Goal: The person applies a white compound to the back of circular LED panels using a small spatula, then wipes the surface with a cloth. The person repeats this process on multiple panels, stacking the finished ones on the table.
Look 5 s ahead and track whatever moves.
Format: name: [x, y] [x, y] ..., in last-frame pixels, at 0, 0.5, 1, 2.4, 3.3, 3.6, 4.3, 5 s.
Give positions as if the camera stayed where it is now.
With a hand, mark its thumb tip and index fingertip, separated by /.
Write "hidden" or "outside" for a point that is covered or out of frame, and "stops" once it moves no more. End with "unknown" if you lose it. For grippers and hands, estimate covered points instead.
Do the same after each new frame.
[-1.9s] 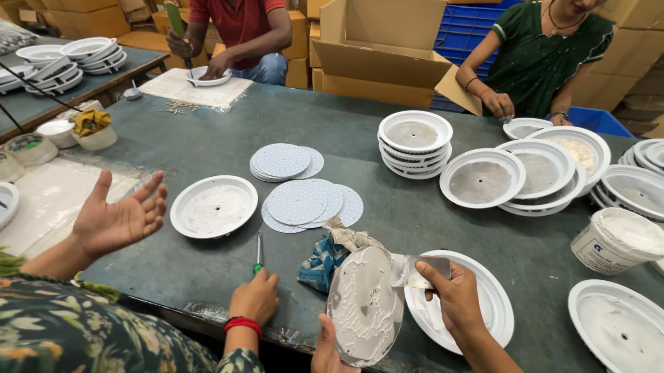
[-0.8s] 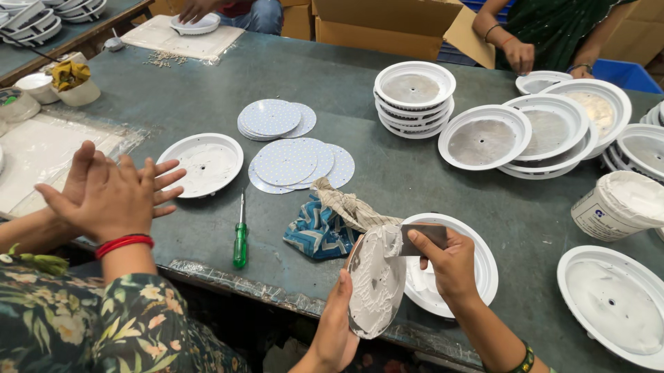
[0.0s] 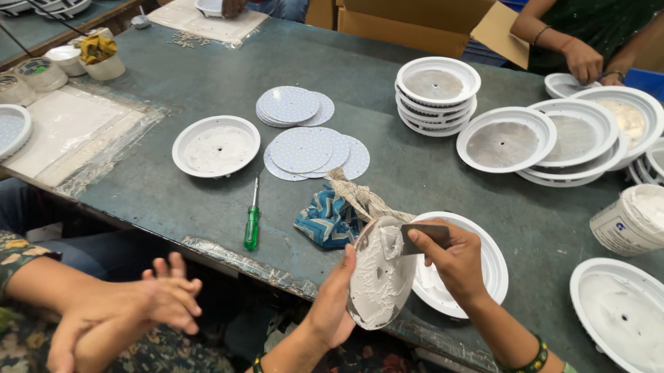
round metal-backed LED panel: [381, 273] [380, 269] [384, 267] [374, 256] [365, 255] stops
small metal spatula: [419, 238] [411, 239] [410, 229] [381, 258] [414, 223] [410, 229] [400, 247] [419, 240]
left hand: [347, 245]/[388, 239] [352, 238]/[391, 236] [355, 230]/[396, 236] [343, 215]/[383, 223] [326, 231]/[363, 224] [326, 231]/[364, 223] [325, 230]/[362, 223] [319, 231]/[357, 226]
right hand: [413, 234]/[410, 230] [403, 237]/[401, 230] [403, 229]/[401, 223] [382, 262]/[374, 252] [412, 224]/[410, 218] [408, 230]/[405, 224] [397, 245]/[394, 241] [419, 239]/[416, 234]

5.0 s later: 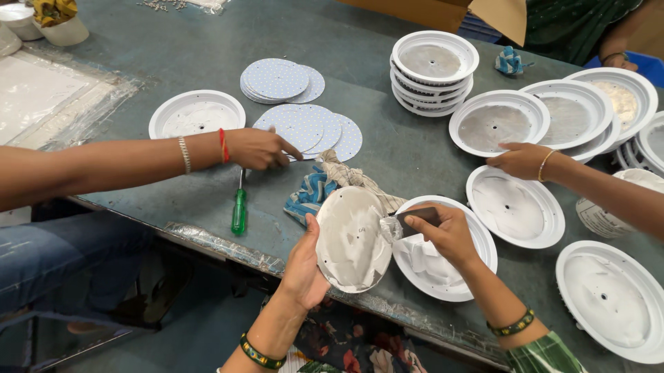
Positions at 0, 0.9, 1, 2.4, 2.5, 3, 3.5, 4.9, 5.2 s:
round metal-backed LED panel: [353, 239] [351, 235] [350, 233] [358, 233] [359, 228] [354, 220] [351, 218] [295, 244] [280, 253]
small metal spatula: [411, 223] [421, 222] [418, 222] [413, 223] [408, 230] [403, 243] [399, 251] hidden hidden
beige striped cloth: [353, 176] [353, 176] [353, 176] [353, 176] [353, 176] [353, 176] [353, 176] [343, 173] [362, 159]
left hand: [309, 215]/[348, 209] [306, 215]/[341, 207] [305, 215]/[340, 207] [317, 208]/[350, 198] [316, 206]/[348, 195] [310, 213]/[335, 191] [310, 216]/[335, 195] [237, 253]/[273, 225] [218, 266]/[259, 233]
right hand: [411, 222]/[408, 216] [416, 221]/[413, 216] [415, 222]/[413, 218] [410, 222]/[407, 215] [406, 228]/[402, 223] [401, 240]/[398, 236] [396, 248]/[391, 245] [348, 197]/[353, 157] [368, 152]/[367, 148]

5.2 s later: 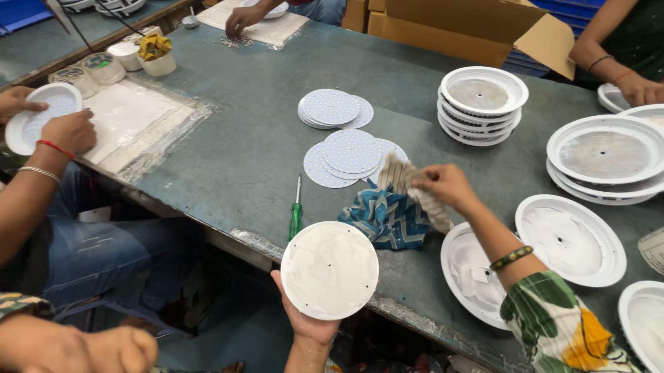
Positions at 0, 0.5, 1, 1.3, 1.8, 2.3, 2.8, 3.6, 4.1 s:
round metal-backed LED panel: [329, 269] [342, 248] [346, 238] [351, 213] [348, 239] [358, 252] [354, 276] [355, 287] [364, 284]
beige striped cloth: [410, 186] [406, 189] [339, 229] [343, 220] [376, 216] [413, 227] [388, 260] [377, 286] [417, 220]
left hand: [274, 276]/[310, 249] [289, 246]/[329, 221] [308, 254]/[333, 224] [296, 238]/[336, 200] [296, 256]/[335, 222] [307, 260]/[341, 238] [358, 283]/[352, 262] [381, 297]/[375, 282] [346, 280]/[343, 260]
right hand: [416, 181]/[415, 176] [418, 180]/[414, 179] [321, 248]/[336, 203] [329, 221]/[347, 169] [370, 176]/[378, 175] [406, 193]/[396, 193] [379, 238]/[378, 223] [367, 249]/[374, 236] [428, 200]/[415, 204]

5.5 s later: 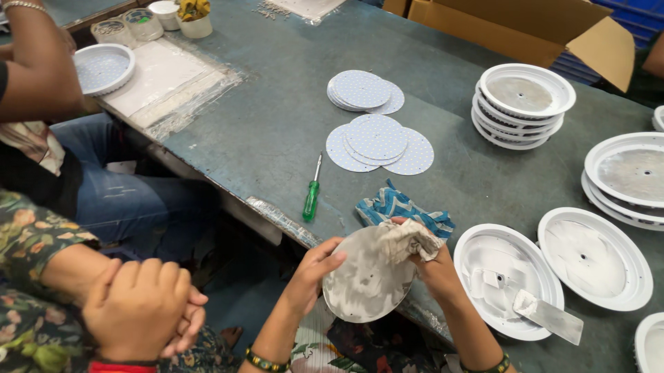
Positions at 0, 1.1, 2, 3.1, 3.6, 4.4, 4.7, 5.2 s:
round metal-backed LED panel: [368, 274] [364, 281] [357, 255] [374, 247] [358, 282] [363, 255] [368, 248] [389, 251]
beige striped cloth: [410, 240] [366, 234] [414, 227] [338, 265] [343, 245] [396, 233] [366, 247] [349, 261]
left hand: [342, 255]/[357, 248] [353, 269]/[354, 253] [331, 263]/[333, 240] [346, 268]/[348, 252] [346, 270]/[344, 251] [349, 256]/[351, 234] [354, 263]/[346, 230] [361, 270]/[359, 246]
right hand: [402, 253]/[397, 224] [375, 243]/[368, 231] [425, 219]/[424, 210] [353, 260]/[347, 246] [365, 253]/[361, 239] [400, 239]/[399, 221] [373, 260]/[371, 244] [365, 264]/[359, 252]

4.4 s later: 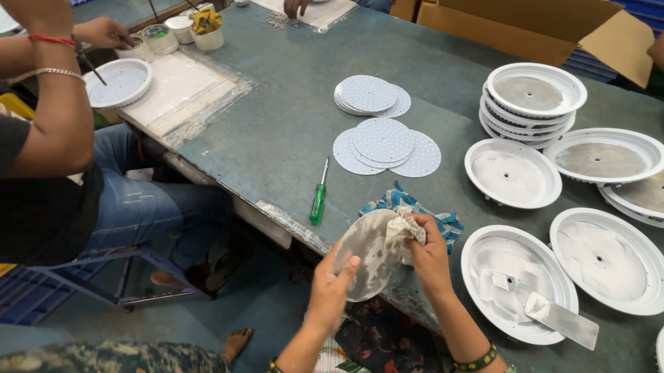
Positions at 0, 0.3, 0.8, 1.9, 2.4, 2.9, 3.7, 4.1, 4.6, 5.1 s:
round metal-backed LED panel: [370, 255] [375, 248] [397, 251] [369, 252] [368, 248] [377, 242] [379, 253] [375, 259] [372, 253] [379, 255]
beige striped cloth: [403, 233] [373, 246] [356, 260] [396, 242] [395, 242] [393, 262] [362, 230] [370, 220] [422, 238] [385, 222]
left hand: [356, 255]/[358, 235] [361, 263]/[353, 231] [369, 271]/[366, 247] [342, 250]/[348, 230] [342, 244]/[346, 225] [346, 242]/[351, 226] [355, 249]/[352, 230] [355, 251]/[353, 231] [340, 264]/[351, 235] [380, 259]/[374, 228]
right hand: [407, 239]/[406, 221] [380, 260]/[377, 243] [372, 263]/[366, 252] [397, 238]/[387, 219] [396, 247]/[388, 229] [386, 280]/[373, 262] [369, 229]/[373, 213] [367, 227]/[372, 217] [421, 225]/[419, 215] [396, 229]/[394, 212]

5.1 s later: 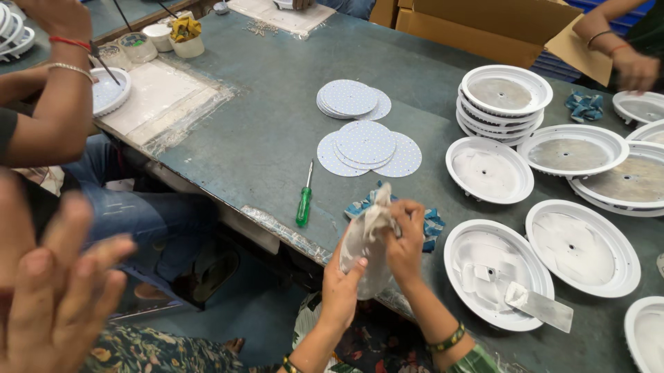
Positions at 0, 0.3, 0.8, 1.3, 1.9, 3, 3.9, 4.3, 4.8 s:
round metal-backed LED panel: [366, 255] [361, 251] [370, 260] [374, 249] [373, 252] [367, 252] [367, 239] [365, 253] [369, 247]
beige striped cloth: [371, 223] [436, 215] [371, 227] [351, 246] [348, 244] [403, 244] [363, 254] [373, 249] [362, 246]
left hand: [367, 259]/[361, 229] [357, 263]/[347, 233] [363, 272]/[358, 240] [360, 268]/[355, 234] [361, 266]/[358, 237] [359, 260]/[355, 233] [360, 267]/[359, 243] [359, 271]/[358, 246] [357, 273]/[358, 247]
right hand: [383, 229]/[380, 212] [453, 200]/[450, 195] [373, 234]/[369, 223] [362, 249]/[353, 238] [362, 240]/[351, 234] [400, 220]/[403, 213] [366, 241]/[362, 232] [367, 232]/[360, 221] [367, 232]/[360, 221]

